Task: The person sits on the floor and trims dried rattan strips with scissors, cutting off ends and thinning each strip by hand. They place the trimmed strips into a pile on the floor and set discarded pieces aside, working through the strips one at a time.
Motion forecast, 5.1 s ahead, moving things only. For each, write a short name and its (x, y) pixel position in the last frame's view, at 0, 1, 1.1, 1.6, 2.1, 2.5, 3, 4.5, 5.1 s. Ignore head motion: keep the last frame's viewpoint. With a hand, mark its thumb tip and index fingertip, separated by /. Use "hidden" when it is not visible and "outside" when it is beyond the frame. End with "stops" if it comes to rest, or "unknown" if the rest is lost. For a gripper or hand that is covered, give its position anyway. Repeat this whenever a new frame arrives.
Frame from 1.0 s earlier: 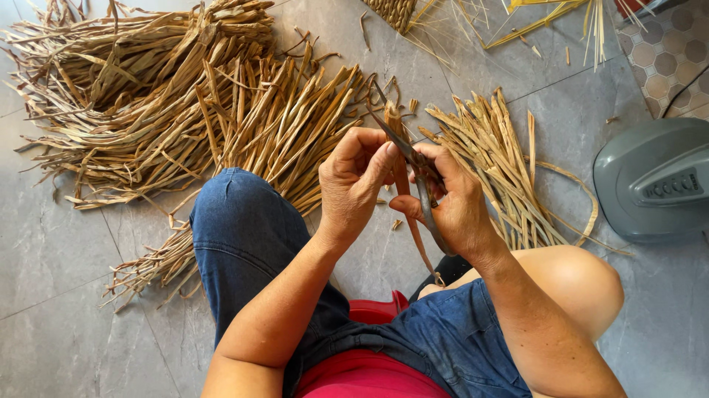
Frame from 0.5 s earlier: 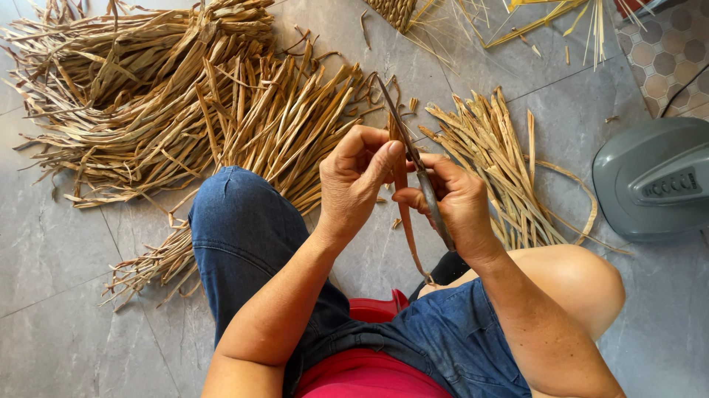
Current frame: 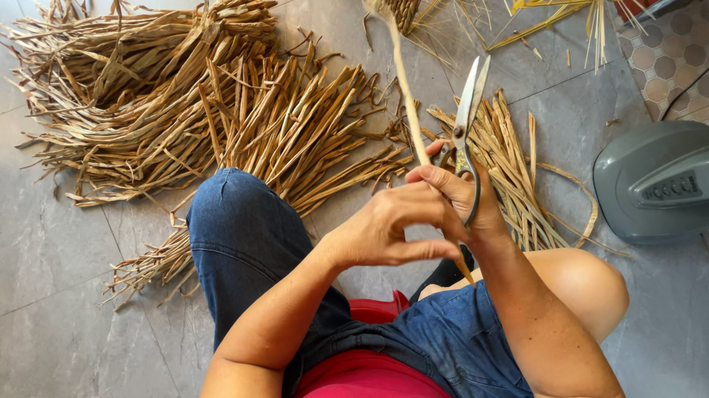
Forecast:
metal scissors: (460, 135) (445, 182) (457, 163) (464, 144) (477, 142) (525, 162) (514, 167) (457, 139) (429, 142)
dried rattan strip: (423, 155) (345, 198) (351, 189) (348, 210) (462, 200) (525, 187) hidden hidden hidden
dried rattan strip: hidden hidden hidden hidden hidden hidden (342, 188) (401, 189) (398, 185)
left hand: (452, 258)/(452, 239) (360, 136)/(369, 121) (379, 156)/(389, 144) (378, 155)/(384, 145) (466, 255)/(486, 242) (399, 215)/(401, 201) (344, 199)/(342, 191) (436, 150)/(437, 132) (398, 124)/(398, 119)
right hand: (428, 168)/(429, 154) (430, 222)/(434, 176) (437, 200)/(447, 155) (446, 162)/(446, 155) (455, 170)/(459, 157) (528, 175)/(529, 156) (512, 195)/(528, 167) (423, 164)/(445, 136) (400, 185)/(434, 133)

